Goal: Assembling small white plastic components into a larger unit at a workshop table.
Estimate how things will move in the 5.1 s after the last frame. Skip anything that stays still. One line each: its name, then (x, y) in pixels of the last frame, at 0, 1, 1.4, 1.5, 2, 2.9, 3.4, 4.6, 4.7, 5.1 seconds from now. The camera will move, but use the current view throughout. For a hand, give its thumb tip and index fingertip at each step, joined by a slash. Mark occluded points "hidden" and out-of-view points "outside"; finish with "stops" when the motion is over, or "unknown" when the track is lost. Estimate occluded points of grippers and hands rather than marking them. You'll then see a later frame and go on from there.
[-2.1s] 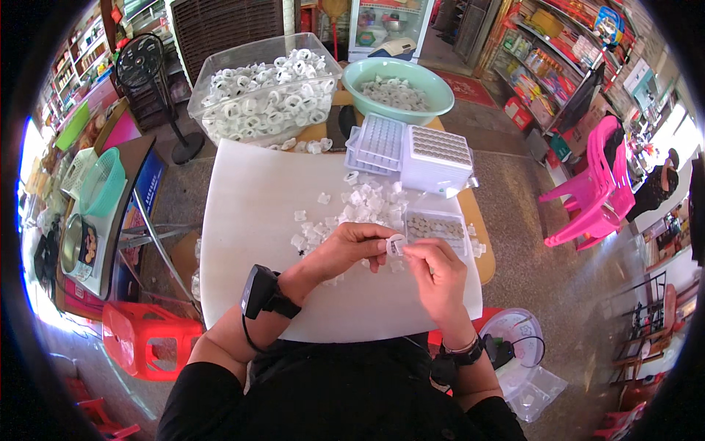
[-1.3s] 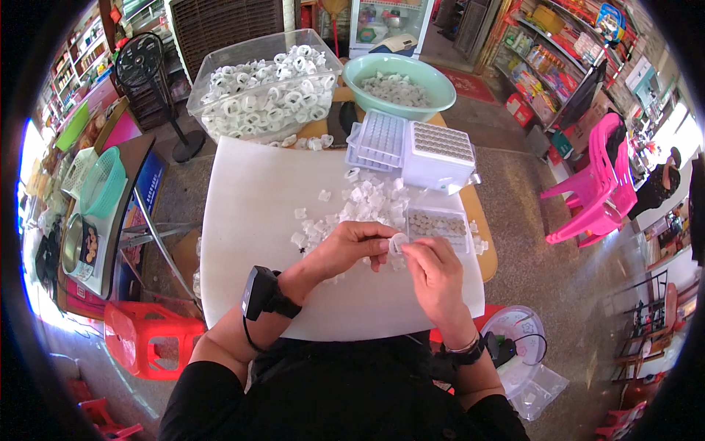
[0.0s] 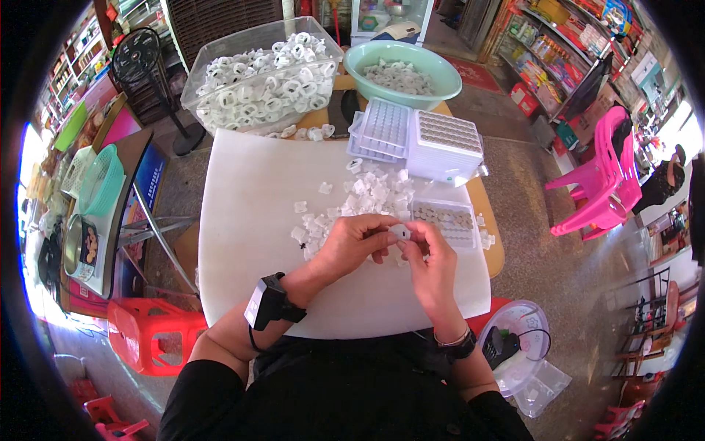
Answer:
white plastic LED ring: (400, 232) (393, 224) (425, 98) hidden hidden hidden hidden hidden hidden hidden
white plastic LED ring: (355, 165) (355, 165) (355, 165) (355, 165) (355, 165) (351, 161) (355, 237) (367, 317) (368, 315) (375, 280)
left hand: (392, 237)/(399, 225) (387, 227)/(388, 223) (375, 208)/(380, 212) (368, 202)/(373, 207) (324, 207)/(326, 200) (351, 165)/(349, 159) (344, 246)/(350, 239) (357, 291)/(375, 304) (357, 293)/(374, 304) (359, 272)/(377, 266)
right hand: (406, 242)/(410, 228) (397, 233)/(401, 221) (437, 126)/(446, 103) (428, 126)/(437, 98) (393, 259)/(386, 255) (394, 262)/(387, 258) (396, 262)/(389, 255) (384, 304)/(376, 296) (383, 305)/(375, 296) (441, 250)/(439, 243)

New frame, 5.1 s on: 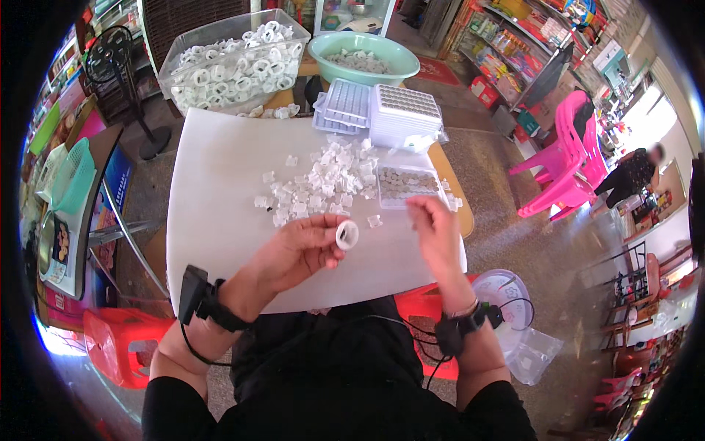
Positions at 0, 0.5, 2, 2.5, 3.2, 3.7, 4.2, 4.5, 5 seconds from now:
white plastic LED ring: (347, 235) (361, 200) (360, 196) (362, 200) stops
silver button battery: hidden hidden hidden hidden (368, 200) (366, 205) (370, 200) (367, 203) (382, 201)
left hand: (330, 229)/(347, 225) (346, 202)/(363, 194) (346, 197)/(363, 194) (350, 199)/(364, 194) (352, 204)/(372, 194) stops
right hand: (409, 211)/(407, 204) (410, 193)/(411, 191) (416, 184)/(415, 182) (399, 196)/(399, 194) (373, 202)/(376, 197) (372, 205)/(374, 199) (376, 203)/(378, 198) (375, 203)/(377, 199) (384, 209)/(385, 202)

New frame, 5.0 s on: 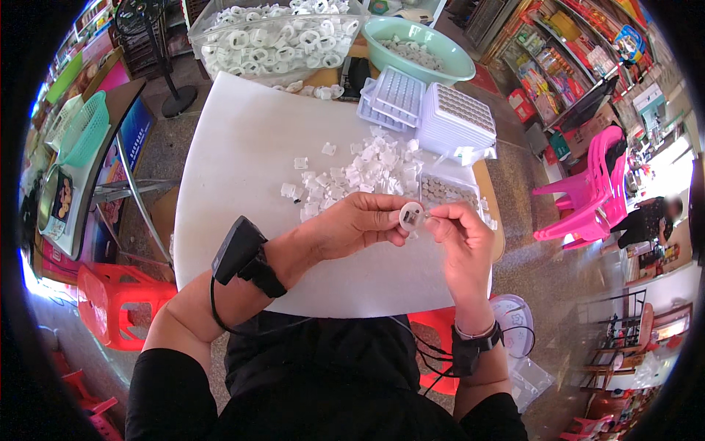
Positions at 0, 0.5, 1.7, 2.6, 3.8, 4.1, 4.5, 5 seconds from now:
white plastic LED ring: (411, 216) (411, 220) (407, 238) (407, 221) (410, 223) (408, 225) (410, 225) (413, 219)
left hand: (397, 214)/(417, 208) (397, 219)/(417, 209) (404, 237)/(421, 223) (396, 217)/(413, 211) (401, 221)/(412, 215) stops
right hand: (427, 224)/(430, 217) (422, 222)/(423, 217) (417, 235)/(416, 229) (406, 235)/(414, 218) (414, 234)/(426, 210) (405, 240)/(422, 208) (406, 238)/(421, 209) (427, 222)/(425, 216)

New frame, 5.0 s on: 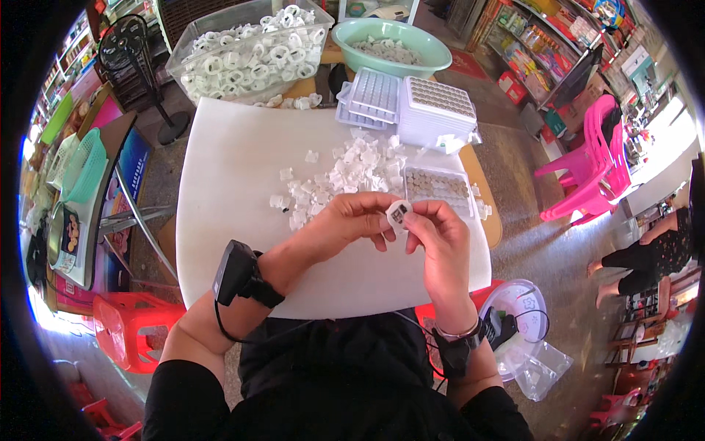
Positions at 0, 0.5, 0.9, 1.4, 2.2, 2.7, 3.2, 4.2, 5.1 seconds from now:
white plastic LED ring: (399, 214) (385, 190) (385, 194) (387, 194) (392, 207) (396, 220) (396, 222) (388, 213) (385, 203)
small translucent plastic cover: hidden hidden hidden (398, 242) (421, 225) (402, 222) (400, 223) hidden hidden
left hand: (387, 218)/(401, 208) (366, 190)/(379, 189) (370, 193)/(380, 195) (372, 194)/(383, 196) (373, 205)/(389, 201) (379, 218)/(396, 215) (382, 221)/(397, 216) (381, 218)/(383, 207) (379, 212)/(372, 201)
right hand: (412, 214)/(410, 209) (404, 235)/(406, 223) (409, 232)/(410, 225) (419, 259)/(421, 244) (427, 237)/(425, 228) (412, 233)/(410, 220) (410, 226)/(413, 212) (390, 222)/(389, 208) (391, 205)/(387, 192)

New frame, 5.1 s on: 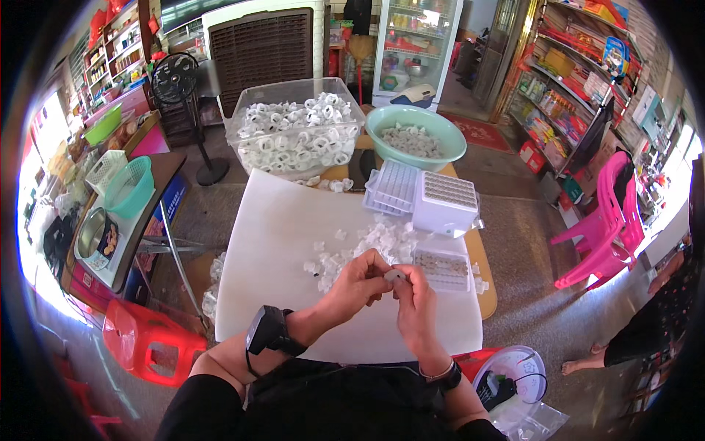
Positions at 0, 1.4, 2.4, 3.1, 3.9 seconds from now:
left hand: (389, 284)/(385, 275) (403, 142)/(404, 137) (294, 145)/(286, 122) (300, 153)/(299, 125) (291, 141)/(294, 128)
right hand: (399, 279)/(397, 269) (405, 299)/(400, 297) stops

